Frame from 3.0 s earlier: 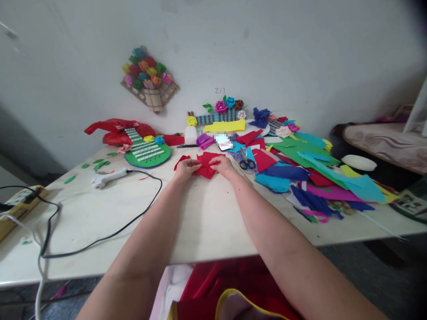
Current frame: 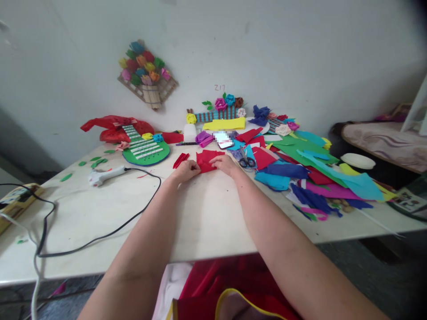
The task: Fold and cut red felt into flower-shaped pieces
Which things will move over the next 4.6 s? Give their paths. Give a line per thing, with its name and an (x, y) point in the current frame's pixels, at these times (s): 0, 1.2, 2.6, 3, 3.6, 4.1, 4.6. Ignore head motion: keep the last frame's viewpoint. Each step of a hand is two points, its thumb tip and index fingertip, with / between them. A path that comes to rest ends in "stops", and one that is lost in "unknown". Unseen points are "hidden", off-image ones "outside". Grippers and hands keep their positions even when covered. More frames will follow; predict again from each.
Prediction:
left hand: (199, 171)/(199, 172) (199, 171)/(198, 172) (198, 170)/(198, 170) (198, 170)/(204, 169) (199, 171)/(206, 170) (198, 166)/(197, 168) (205, 169)/(196, 157)

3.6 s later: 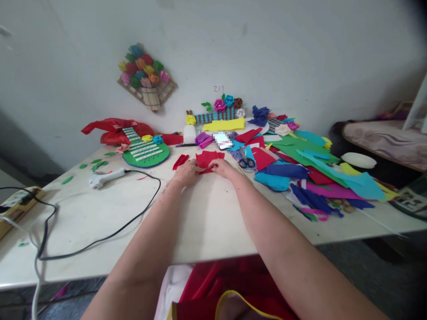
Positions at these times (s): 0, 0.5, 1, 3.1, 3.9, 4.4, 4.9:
left hand: (199, 173)/(206, 171) (198, 168)/(197, 169) (204, 170)/(196, 158) (200, 171)/(193, 165) (199, 170)/(194, 168) (205, 174)/(198, 166) (194, 155)/(198, 163)
right hand: (212, 169)/(208, 168) (213, 170)/(207, 170) (213, 170)/(207, 169) (217, 172)/(213, 172) (214, 166)/(211, 154) (206, 166)/(207, 161) (205, 166)/(212, 167)

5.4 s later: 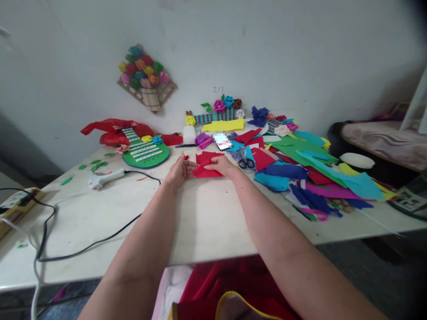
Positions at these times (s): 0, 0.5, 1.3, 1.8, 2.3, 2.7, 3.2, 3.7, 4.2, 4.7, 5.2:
left hand: (184, 151)/(196, 165) (204, 172)/(199, 169) (204, 173)/(199, 170) (204, 172)/(198, 170) (202, 169)/(196, 168) (197, 166)/(199, 167) (202, 170)/(199, 168) (201, 169)/(200, 165) (197, 167)/(200, 164) (197, 165)/(199, 164) (203, 169)/(202, 160)
right hand: (204, 168)/(212, 168) (203, 168)/(213, 168) (202, 169)/(203, 167) (208, 155)/(208, 162) (205, 169)/(211, 168) (205, 168)/(214, 167) (205, 167)/(212, 167) (205, 167)/(206, 165) (207, 165)/(203, 162) (212, 164)/(203, 163) (209, 156)/(208, 164)

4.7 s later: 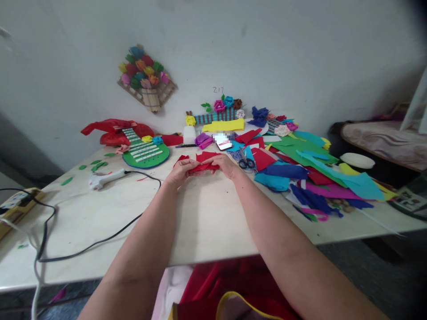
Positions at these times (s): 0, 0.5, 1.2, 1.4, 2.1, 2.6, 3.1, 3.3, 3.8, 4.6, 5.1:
left hand: (197, 165)/(199, 164) (203, 169)/(202, 160) (203, 167)/(203, 163) (204, 168)/(203, 168) (202, 164)/(203, 165) (197, 167)/(198, 167) (199, 168)/(200, 168) (199, 167)/(200, 168) (193, 155)/(201, 163) (199, 160)/(199, 161) (200, 160)/(199, 162)
right hand: (212, 164)/(204, 163) (209, 156)/(208, 164) (206, 164)/(211, 169) (206, 165)/(211, 169) (206, 167)/(208, 170) (206, 166)/(209, 169) (205, 164)/(207, 169) (205, 165)/(207, 169) (205, 160)/(208, 166) (205, 157)/(208, 165) (203, 161)/(208, 168)

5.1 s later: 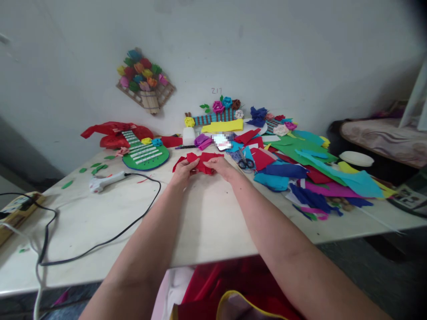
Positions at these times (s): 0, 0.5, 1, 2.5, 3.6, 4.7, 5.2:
left hand: (200, 161)/(199, 163) (205, 166)/(205, 166) (208, 169)/(208, 168) (195, 157)/(195, 158) (200, 161)/(199, 161) (200, 162)/(199, 162) (200, 163)/(198, 165)
right hand: (202, 162)/(207, 169) (202, 158)/(204, 163) (205, 161)/(206, 162) (201, 166)/(200, 160) (206, 161)/(203, 161) (204, 160)/(206, 163) (205, 158)/(207, 163)

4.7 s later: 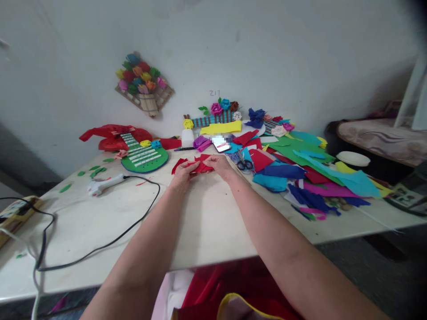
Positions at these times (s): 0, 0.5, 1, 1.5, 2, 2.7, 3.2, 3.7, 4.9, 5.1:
right hand: (203, 162)/(205, 164) (203, 159)/(206, 164) (202, 162)/(206, 165) (202, 164)/(203, 166) (203, 167)/(203, 165) (205, 166)/(203, 163) (208, 165)/(205, 163) (209, 165)/(204, 164) (204, 167)/(209, 172) (205, 167)/(208, 171)

